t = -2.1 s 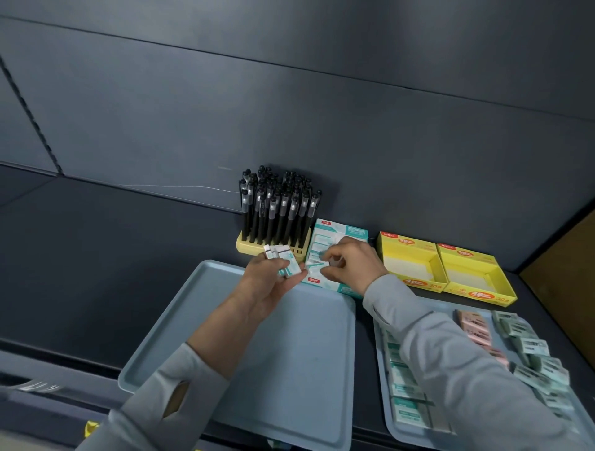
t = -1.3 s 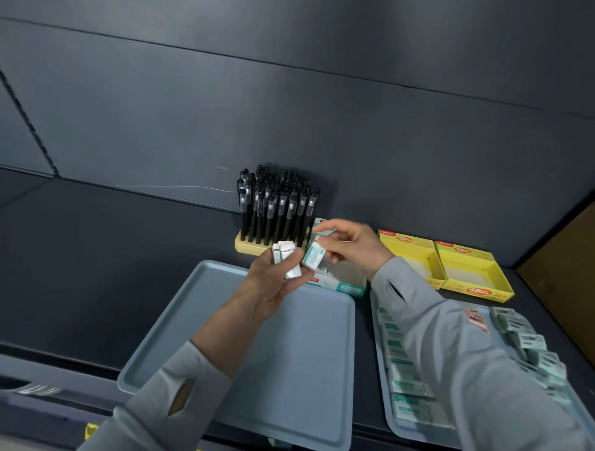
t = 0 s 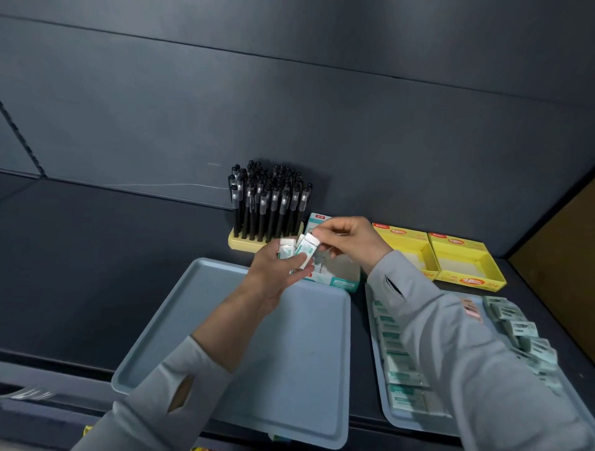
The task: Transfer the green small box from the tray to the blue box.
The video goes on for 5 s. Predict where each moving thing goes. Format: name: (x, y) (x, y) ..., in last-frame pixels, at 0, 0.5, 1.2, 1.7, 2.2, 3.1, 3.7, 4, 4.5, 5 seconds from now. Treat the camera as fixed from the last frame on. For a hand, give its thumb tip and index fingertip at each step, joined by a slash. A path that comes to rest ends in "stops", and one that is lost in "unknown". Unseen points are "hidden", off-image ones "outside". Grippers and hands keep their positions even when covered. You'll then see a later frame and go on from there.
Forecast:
small green and white box: (307, 249) (340, 247) (343, 241) (342, 235) (347, 230) hidden hidden hidden hidden hidden
small green and white box: hidden hidden hidden hidden hidden (314, 244) (330, 246) (338, 245) hidden hidden
small green and white box: hidden hidden hidden hidden hidden (292, 245) (295, 249) (300, 249) (314, 245) (344, 259)
left hand: (306, 258)/(304, 248) (300, 248)/(301, 243) (303, 256)/(303, 245) (308, 257)/(307, 247) (307, 257)/(306, 247) (314, 254)/(309, 243) (294, 247)/(299, 239) (298, 249)/(299, 241) (313, 247)/(308, 237) (324, 273)/(318, 253)
right hand: (313, 234)/(312, 237) (339, 235)/(334, 234) (351, 239)/(342, 233) (347, 242)/(337, 226) (355, 235)/(345, 225) (316, 241)/(313, 238) (329, 256)/(331, 245) (341, 247)/(334, 241) (315, 243)/(315, 245) (346, 254)/(343, 254)

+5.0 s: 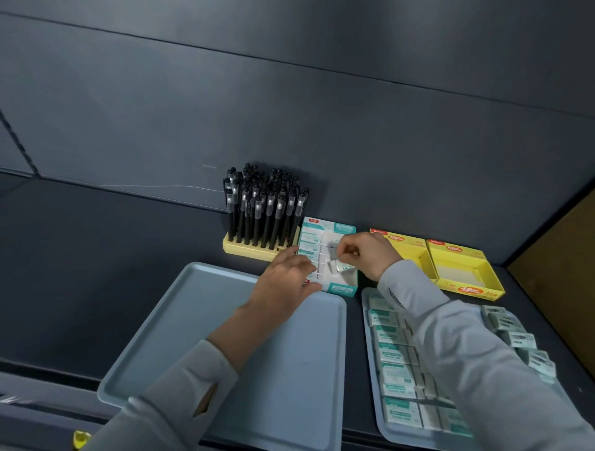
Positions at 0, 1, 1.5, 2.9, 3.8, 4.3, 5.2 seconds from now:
bunch of small green and white boxes: hidden hidden hidden hidden (400, 348) (394, 329) (379, 313)
left hand: (321, 279)/(314, 259) (310, 273)/(313, 259) (437, 419)/(420, 340) (421, 382)/(405, 337) (406, 363)/(400, 322) (395, 323)/(393, 291) (389, 298)/(401, 292)
right hand: (343, 260)/(340, 261) (360, 263)/(336, 259) (446, 401)/(427, 343) (436, 399)/(433, 346) (438, 390)/(423, 334) (428, 357)/(438, 339) (396, 303)/(409, 278)

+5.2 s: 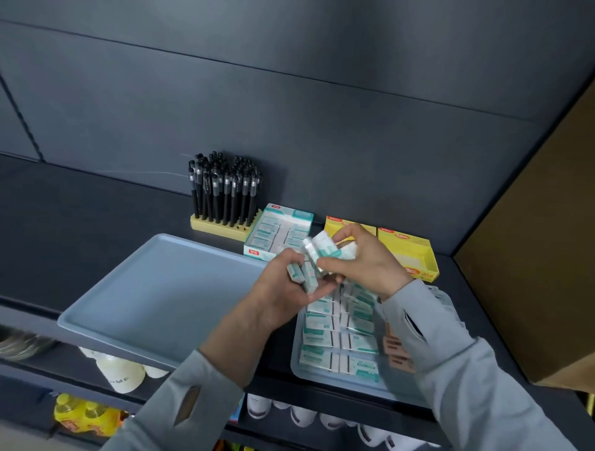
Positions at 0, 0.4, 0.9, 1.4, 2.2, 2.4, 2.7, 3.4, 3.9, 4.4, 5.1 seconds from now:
bunch of small green and white boxes: (303, 272) (254, 238) (216, 237) (229, 235) (232, 228) (231, 227) (232, 227) (241, 237) (235, 229) (227, 224) (237, 229)
small green and white box: (340, 252) (287, 223) (279, 247) (284, 248) hidden hidden hidden hidden hidden hidden hidden
small green and white box: hidden hidden hidden hidden (288, 231) (291, 250) (291, 251) hidden hidden hidden hidden
small green and white box: hidden hidden hidden hidden hidden hidden hidden (256, 228) (276, 226) (271, 217) hidden
small green and white box: hidden hidden hidden hidden hidden hidden hidden hidden hidden (253, 230) (271, 229)
left hand: (312, 259)/(326, 256) (265, 227)/(268, 227) (227, 226)/(231, 226) (240, 238)/(245, 229) (251, 232)/(251, 224) (248, 229)/(248, 225) (249, 230)/(249, 225) (256, 241)/(267, 229) (246, 234)/(248, 231) (246, 231)/(243, 224) (239, 228)/(244, 224)
right hand: (317, 263)/(331, 243) (292, 233)/(293, 211) (277, 250)/(276, 243) (287, 248)/(280, 244) (289, 229)/(287, 226) (288, 250)/(285, 248) (284, 252)/(283, 251) (257, 226)/(260, 223) (287, 226)/(284, 223) (278, 215)/(278, 219) (273, 234)/(276, 225)

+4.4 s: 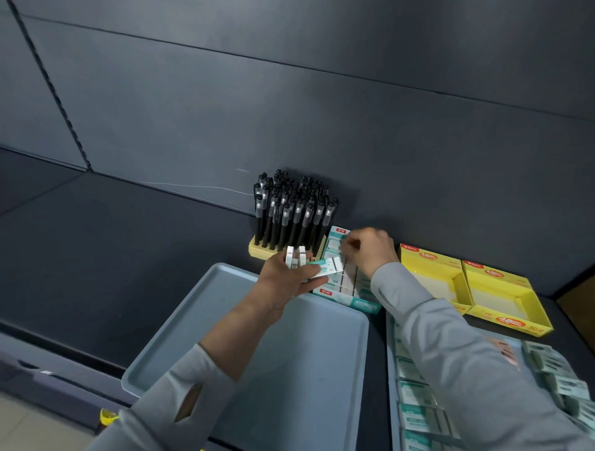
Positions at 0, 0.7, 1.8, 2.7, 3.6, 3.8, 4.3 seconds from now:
bunch of small green and white boxes: (297, 259) (306, 264) (304, 270) hidden hidden hidden hidden
small green and white box: (326, 267) (340, 260) (335, 265) hidden hidden hidden hidden
small green and white box: hidden hidden hidden (302, 280) (345, 271) (337, 284) (335, 280)
left hand: (320, 269)/(314, 259) (310, 264)/(314, 257) (311, 264)/(308, 253) (304, 279)/(306, 254) (316, 289)/(321, 274) (314, 292)/(320, 278) (302, 308)/(315, 284)
right hand: (347, 243)/(346, 247) (342, 267)/(345, 255) (339, 270)/(343, 262) (338, 284)/(342, 273) (360, 263)/(353, 261) (350, 285)/(348, 280) (339, 284)/(336, 282)

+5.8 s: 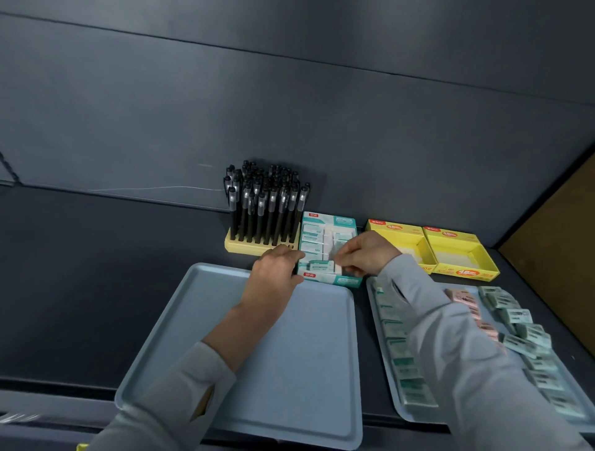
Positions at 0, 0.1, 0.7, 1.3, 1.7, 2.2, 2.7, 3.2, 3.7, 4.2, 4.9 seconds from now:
bunch of small green and white boxes: hidden hidden hidden (396, 299) (398, 308) (398, 307) (382, 279) (379, 274) (361, 252) (332, 249) (310, 246)
bunch of small green and white boxes: hidden hidden hidden (431, 300) (431, 307) (427, 310) (430, 294) (389, 250) (388, 240) hidden hidden
small green and white box: hidden hidden hidden hidden hidden hidden hidden hidden hidden (365, 218) (337, 236)
left hand: (301, 271)/(302, 246) (301, 272)/(304, 250) (300, 266)/(304, 253) (394, 291)/(389, 283) (404, 313)/(388, 291) (403, 316)/(389, 289) (389, 272)/(381, 268) (378, 239)/(383, 246) (372, 231)/(360, 234) (327, 218)/(341, 227) (320, 241)/(325, 237)
right hand: (335, 262)/(335, 262) (328, 265)/(327, 265) (359, 261)/(350, 254) (428, 321)/(430, 303) (429, 324)/(416, 298) (430, 340)/(416, 306) (422, 311)/(418, 291) (376, 252)/(369, 245) (380, 217)/(362, 228) (358, 200)/(341, 213) (342, 238)/(336, 230)

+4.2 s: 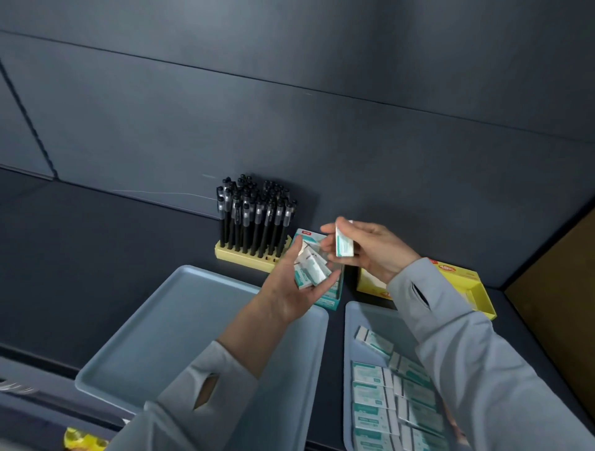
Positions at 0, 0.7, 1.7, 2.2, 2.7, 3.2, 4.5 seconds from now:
bunch of small green and white boxes: (311, 267) (288, 261) (294, 258) (289, 260) (287, 261) (281, 256) (287, 259)
small green and white box: (344, 239) (325, 256) (329, 257) (330, 266) (329, 262) hidden hidden
small green and white box: hidden hidden hidden hidden hidden (317, 251) (323, 263)
left hand: (307, 235)/(324, 246) (298, 257)/(306, 254) (305, 256)/(302, 249) (302, 259)/(302, 253) (301, 256)/(299, 250) (302, 251)/(296, 247) (300, 258)/(293, 247)
right hand: (337, 221)/(322, 232) (330, 258)/(326, 250) (327, 248)/(322, 248) (334, 264)/(329, 255) (335, 264)/(323, 257) (318, 252)/(316, 245) (326, 261)/(318, 260)

